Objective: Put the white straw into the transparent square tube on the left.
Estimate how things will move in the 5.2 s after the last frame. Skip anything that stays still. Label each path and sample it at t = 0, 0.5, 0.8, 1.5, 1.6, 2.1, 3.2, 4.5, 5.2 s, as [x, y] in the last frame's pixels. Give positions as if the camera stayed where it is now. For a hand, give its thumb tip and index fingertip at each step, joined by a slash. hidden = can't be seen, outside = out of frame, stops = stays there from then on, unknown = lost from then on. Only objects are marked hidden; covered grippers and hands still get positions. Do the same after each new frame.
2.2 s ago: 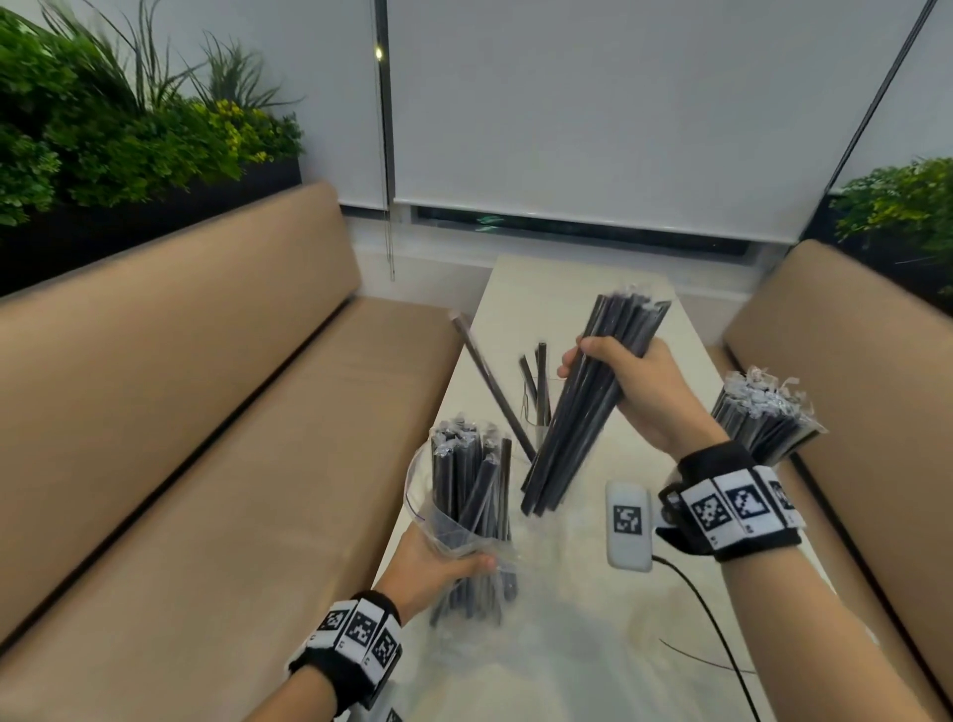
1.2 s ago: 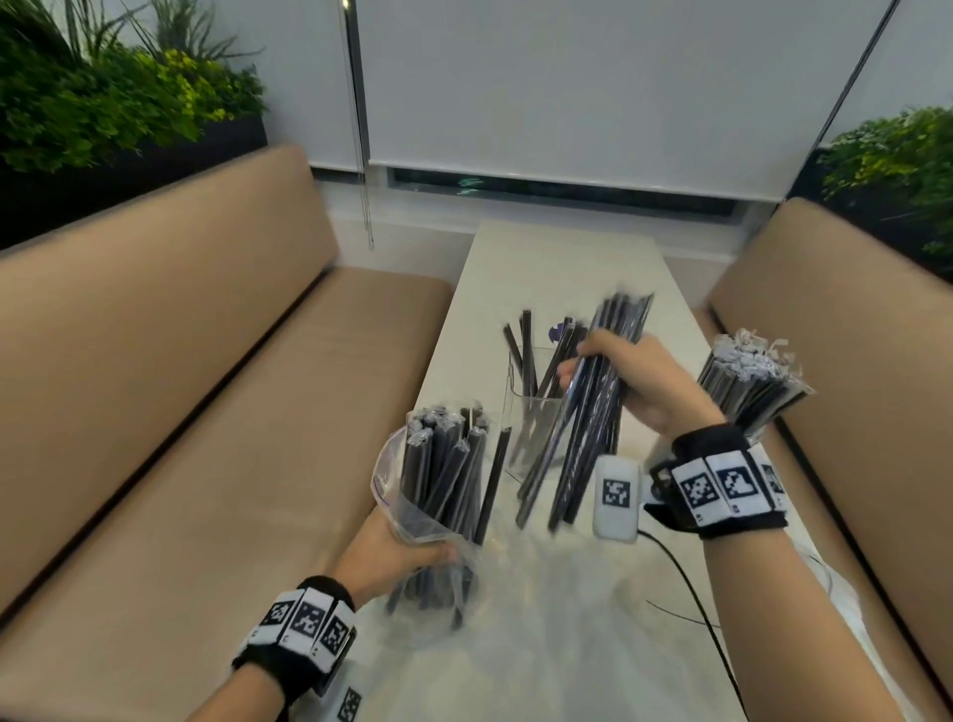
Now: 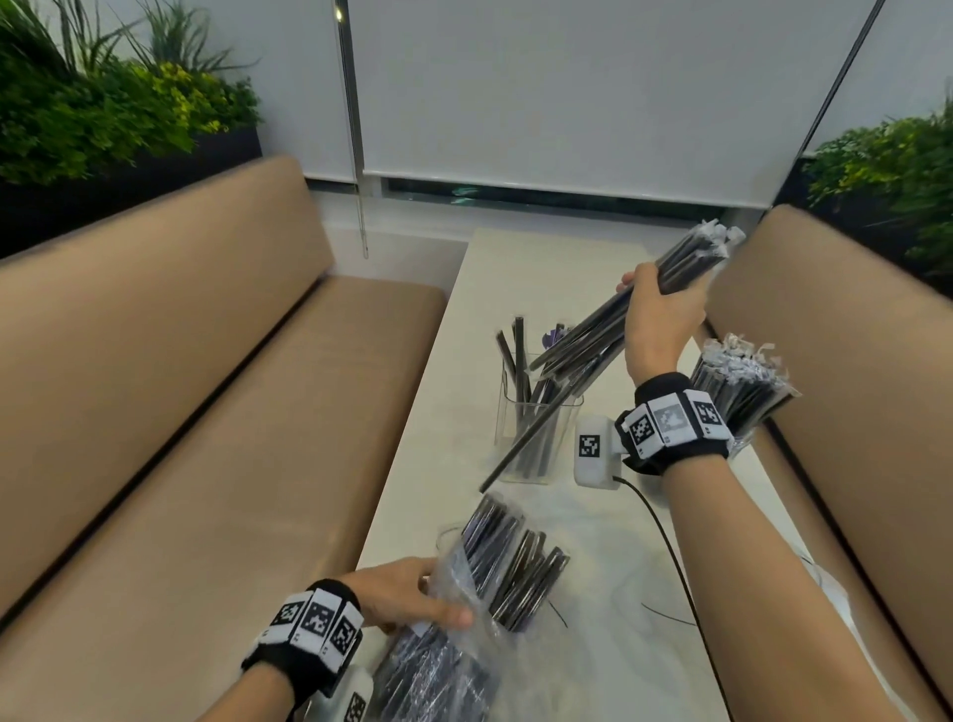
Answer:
clear zip plastic bag: [447, 648] [457, 612] [457, 612] [457, 612] [457, 612] [468, 659] [473, 544] [437, 542] [455, 491]
bunch of wrapped dark straws: [625, 313] [628, 304] [672, 271] [544, 381] [544, 381] [544, 381] [544, 381] hidden hidden
bunch of wrapped dark straws: [514, 573] [520, 556] [520, 556] [520, 556] [520, 556] [507, 581] [527, 503] [551, 356] [560, 374]
bunch of wrapped dark straws: [427, 677] [436, 628] [436, 628] [436, 628] [436, 628] [451, 703] [484, 509] [440, 507] [459, 467]
single wrapped dark straw: [529, 435] [519, 409] [513, 392] hidden hidden hidden hidden hidden hidden
left hand: [479, 622]/[467, 602] [581, 390]/[559, 384] [533, 353]/[530, 357] [518, 340]/[503, 322] [505, 389]/[480, 364] [476, 645]/[453, 598] [494, 563]/[502, 515] [492, 571]/[480, 533] [498, 508]/[508, 483]
right hand: [645, 273]/[664, 260] [637, 268]/[651, 260] [695, 233]/[715, 227] [574, 304]/[605, 290] [610, 301]/[619, 293] [551, 528]/[563, 559] [480, 522]/[510, 440] [524, 335]/[559, 317] [458, 458]/[495, 405]

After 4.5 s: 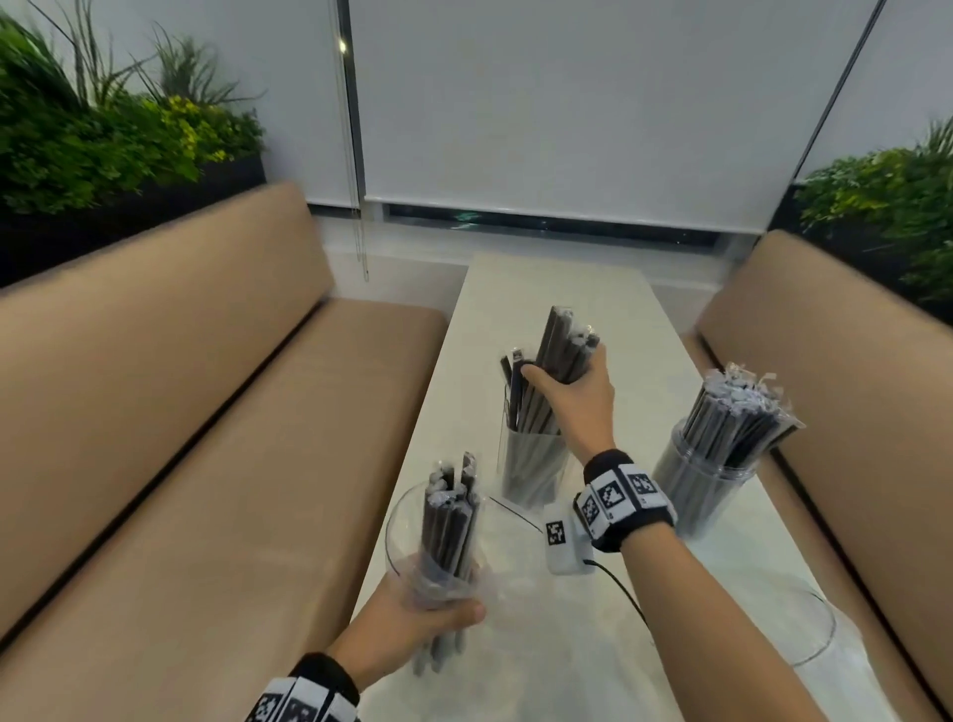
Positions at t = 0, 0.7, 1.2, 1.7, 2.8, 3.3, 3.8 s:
clear zip plastic bag: [439, 581] [459, 527] [487, 549] [499, 617] [523, 670] stops
bunch of wrapped dark straws: [554, 387] [564, 408] hidden hidden hidden hidden hidden
bunch of wrapped dark straws: [445, 551] [464, 511] [522, 525] [668, 396] hidden hidden [542, 417]
left hand: [497, 614]/[485, 573] [502, 547]/[513, 521] [520, 577]/[517, 561] [469, 550]/[488, 566] unknown
right hand: [526, 367]/[561, 348] [462, 497]/[498, 438] [487, 475]/[498, 471] [653, 318]/[671, 318] unknown

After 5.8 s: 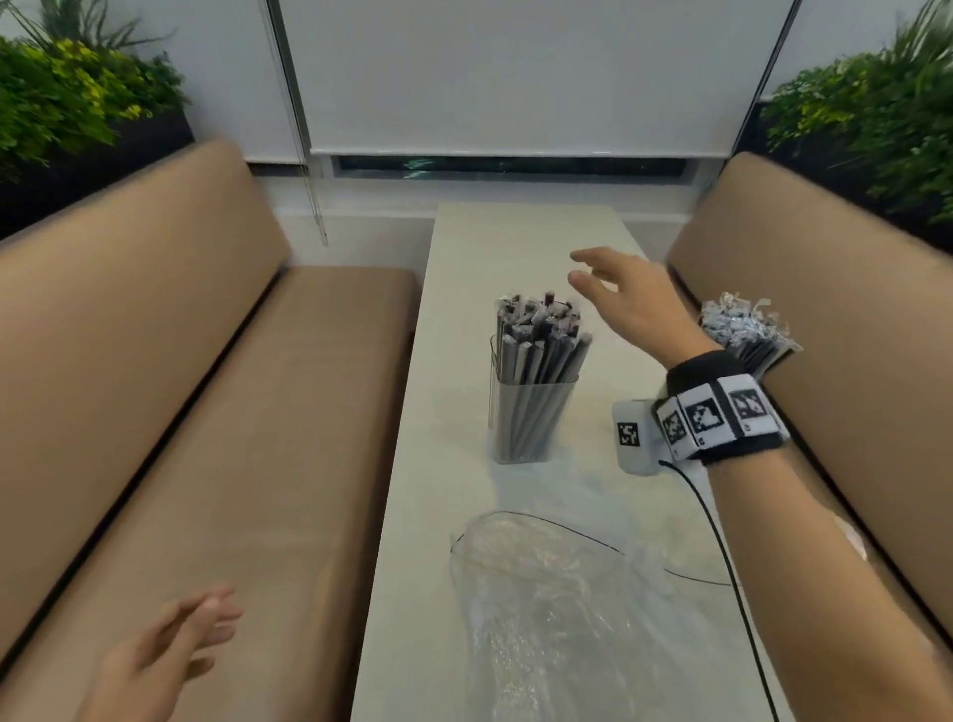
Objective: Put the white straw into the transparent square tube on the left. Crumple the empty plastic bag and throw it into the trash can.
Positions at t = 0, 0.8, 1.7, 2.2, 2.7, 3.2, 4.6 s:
clear zip plastic bag: [551, 618] [551, 618] [551, 618] [551, 618] [551, 618] [550, 660] [625, 614]
clear zip plastic bag: [715, 618] [915, 535] [694, 539] [640, 628] [542, 576] [536, 623] [617, 592]

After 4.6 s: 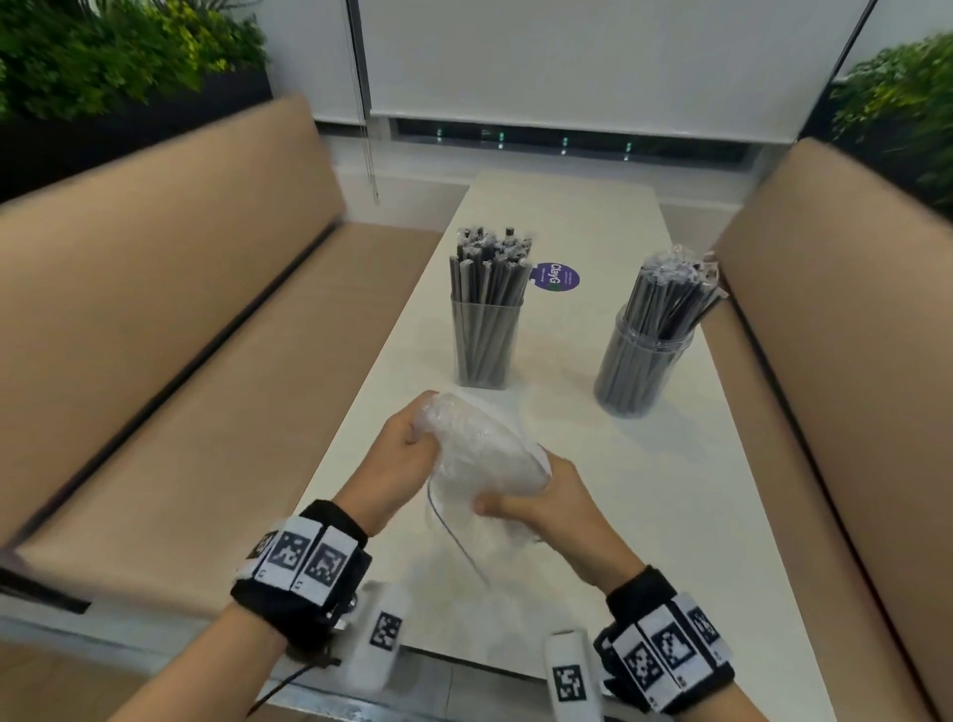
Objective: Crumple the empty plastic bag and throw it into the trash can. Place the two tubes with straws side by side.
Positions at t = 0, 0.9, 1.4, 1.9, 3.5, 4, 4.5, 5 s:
clear square tube: [485, 344] [485, 344] [485, 344] [485, 344] [485, 344] [483, 346] [509, 346] [522, 286]
round clear tube of straws: [639, 368] [639, 368] [639, 368] [639, 368] [639, 368] [637, 365] [596, 313] [583, 284]
clear zip plastic bag: [482, 469] [204, 567] outside hidden hidden hidden hidden hidden
clear zip plastic bag: [482, 454] [355, 512] [116, 519] hidden hidden hidden hidden hidden
left hand: [447, 428]/[468, 418] [357, 440]/[367, 443] [50, 540]/[63, 525] unknown
right hand: [476, 509]/[484, 458] [392, 438]/[354, 408] [92, 496]/[128, 481] unknown

